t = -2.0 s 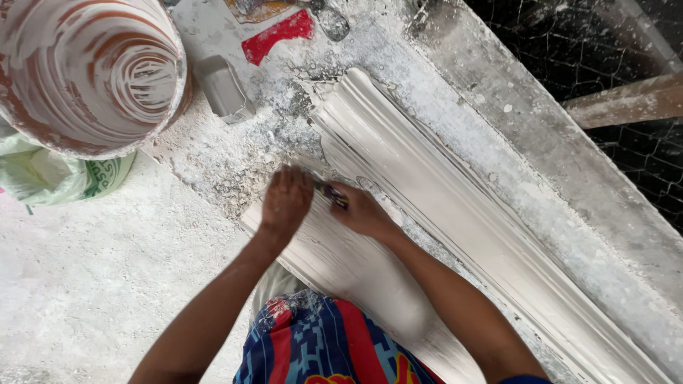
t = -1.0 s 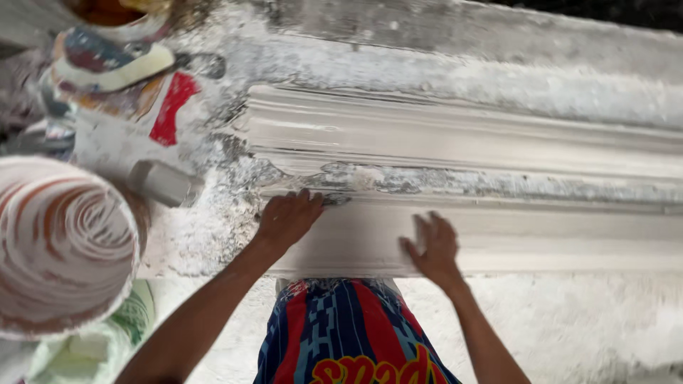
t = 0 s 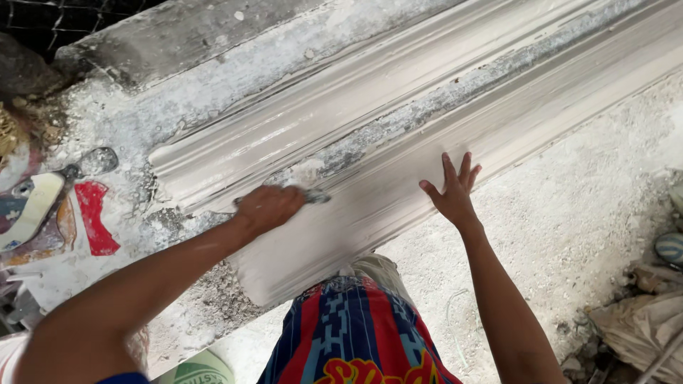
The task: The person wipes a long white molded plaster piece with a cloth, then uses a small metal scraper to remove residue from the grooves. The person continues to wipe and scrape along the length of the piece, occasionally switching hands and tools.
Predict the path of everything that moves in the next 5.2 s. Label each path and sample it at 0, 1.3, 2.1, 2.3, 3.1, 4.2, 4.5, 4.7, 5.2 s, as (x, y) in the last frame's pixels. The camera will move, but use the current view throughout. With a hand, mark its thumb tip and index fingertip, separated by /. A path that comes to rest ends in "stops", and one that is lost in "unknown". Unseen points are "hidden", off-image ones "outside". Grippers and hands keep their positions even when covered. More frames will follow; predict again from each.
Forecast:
small metal scraper: (293, 196) (430, 122) (504, 72) (501, 71) (546, 64) outside (650, 0) outside outside
left hand: (297, 197)/(299, 192) (435, 125)/(429, 118) (512, 77)/(507, 77) (507, 76)/(495, 77) (553, 62)/(540, 61) outside (651, 3)/outside outside outside
right hand: (417, 184)/(442, 152) (499, 149)/(525, 119) (558, 131)/(585, 111) (598, 100)/(627, 82) (590, 79)/(598, 54) outside outside outside outside

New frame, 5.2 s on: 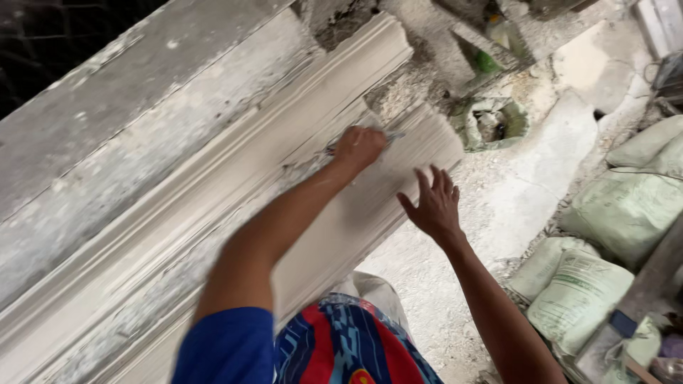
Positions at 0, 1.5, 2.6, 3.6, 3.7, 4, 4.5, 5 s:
small metal scraper: (374, 140) (464, 146) (464, 134) (470, 118) (478, 154) (460, 180) (473, 171) (459, 160)
left hand: (370, 142)/(370, 144) (379, 140)/(365, 129) (381, 145)/(369, 132) (378, 148)/(367, 134) (378, 148)/(367, 133) (377, 148)/(366, 134) (381, 144)/(370, 129) (384, 143)/(372, 128)
right hand: (395, 198)/(415, 170) (464, 153)/(455, 148) (461, 138)/(450, 136) (490, 131)/(474, 130) (492, 157)/(477, 153) (473, 185)/(463, 176) (475, 175)/(465, 166) (470, 166)/(458, 160)

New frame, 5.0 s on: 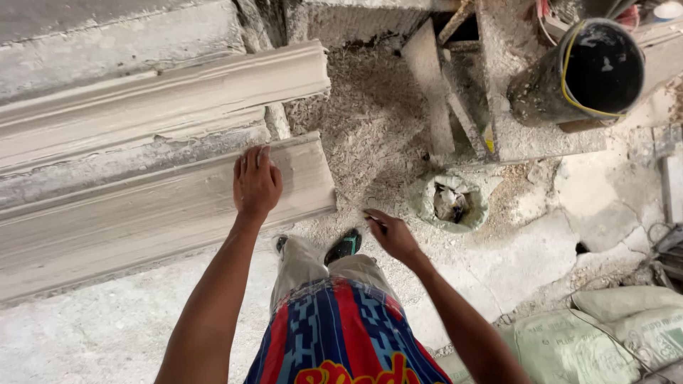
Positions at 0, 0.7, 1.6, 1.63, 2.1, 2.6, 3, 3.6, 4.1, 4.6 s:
small metal scraper: (367, 217) (370, 193) (359, 206) (360, 205) (383, 208) (353, 194) (374, 199) (375, 198) (371, 159) (343, 207)
right hand: (373, 227)/(368, 216) (373, 205)/(368, 200) (375, 213)/(370, 205) (374, 213)/(368, 205) (376, 212)/(368, 202) (365, 204)/(359, 194) (375, 209)/(369, 199) (371, 206)/(367, 196) (377, 182)/(370, 181) (349, 211)/(343, 214)

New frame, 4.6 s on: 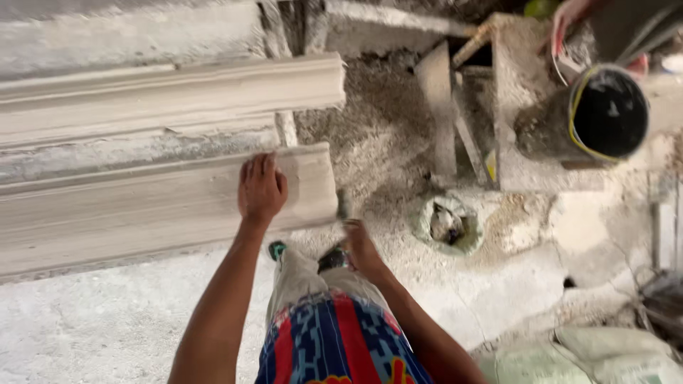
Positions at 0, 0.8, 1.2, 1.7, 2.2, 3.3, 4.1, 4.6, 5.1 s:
small metal scraper: (346, 219) (349, 201) (375, 194) (30, 341) outside outside outside outside outside
left hand: (280, 167)/(275, 149) (285, 164)/(277, 145) (279, 196)/(280, 178) (37, 343)/(58, 330) outside outside outside outside outside
right hand: (351, 224)/(344, 225) (366, 202)/(355, 214) (362, 224)/(368, 209) (103, 340)/(81, 323) outside outside outside outside outside

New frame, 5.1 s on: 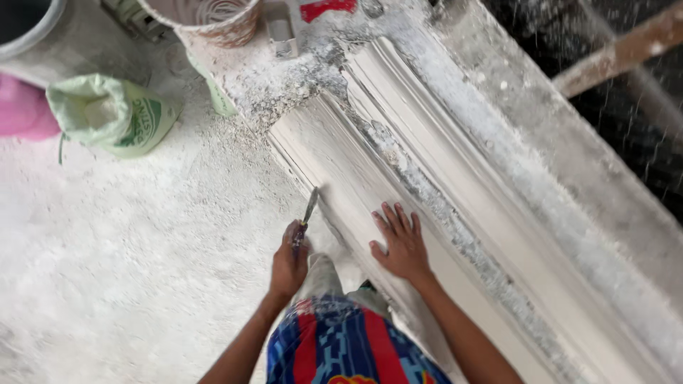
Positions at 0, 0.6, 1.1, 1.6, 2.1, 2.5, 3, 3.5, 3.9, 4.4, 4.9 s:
small metal scraper: (306, 217) (299, 189) (327, 220) (347, 246) (363, 263) (444, 363) outside outside outside outside outside
left hand: (304, 241)/(299, 219) (285, 195)/(290, 193) (307, 218)/(325, 218) (328, 244)/(347, 246) (350, 269)/(366, 269) (427, 360)/(439, 358) outside outside outside outside outside
right hand: (373, 244)/(376, 215) (386, 298)/(414, 285) (383, 306)/(422, 308) (392, 317)/(431, 318) (415, 361)/(449, 365) outside outside outside outside outside outside

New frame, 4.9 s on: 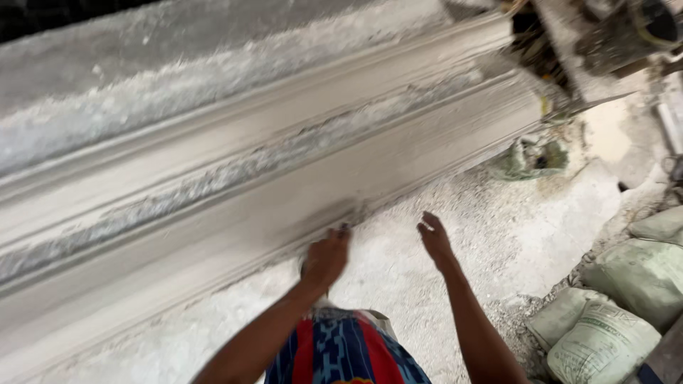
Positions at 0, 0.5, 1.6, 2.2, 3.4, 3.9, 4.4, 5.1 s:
small metal scraper: (348, 224) (358, 217) (427, 178) (481, 157) (531, 138) (420, 195) (408, 254) outside
left hand: (344, 239)/(342, 226) (360, 234)/(361, 219) (432, 190)/(429, 183) (476, 175)/(476, 165) (524, 155)/(525, 146) (427, 191)/(429, 193) (420, 257)/(412, 257) outside
right hand: (416, 221)/(421, 207) (438, 203)/(440, 191) (514, 133)/(518, 118) (521, 141)/(517, 122) (529, 138)/(524, 128) (503, 172)/(494, 167) (439, 217)/(439, 216) (251, 346)/(249, 340)

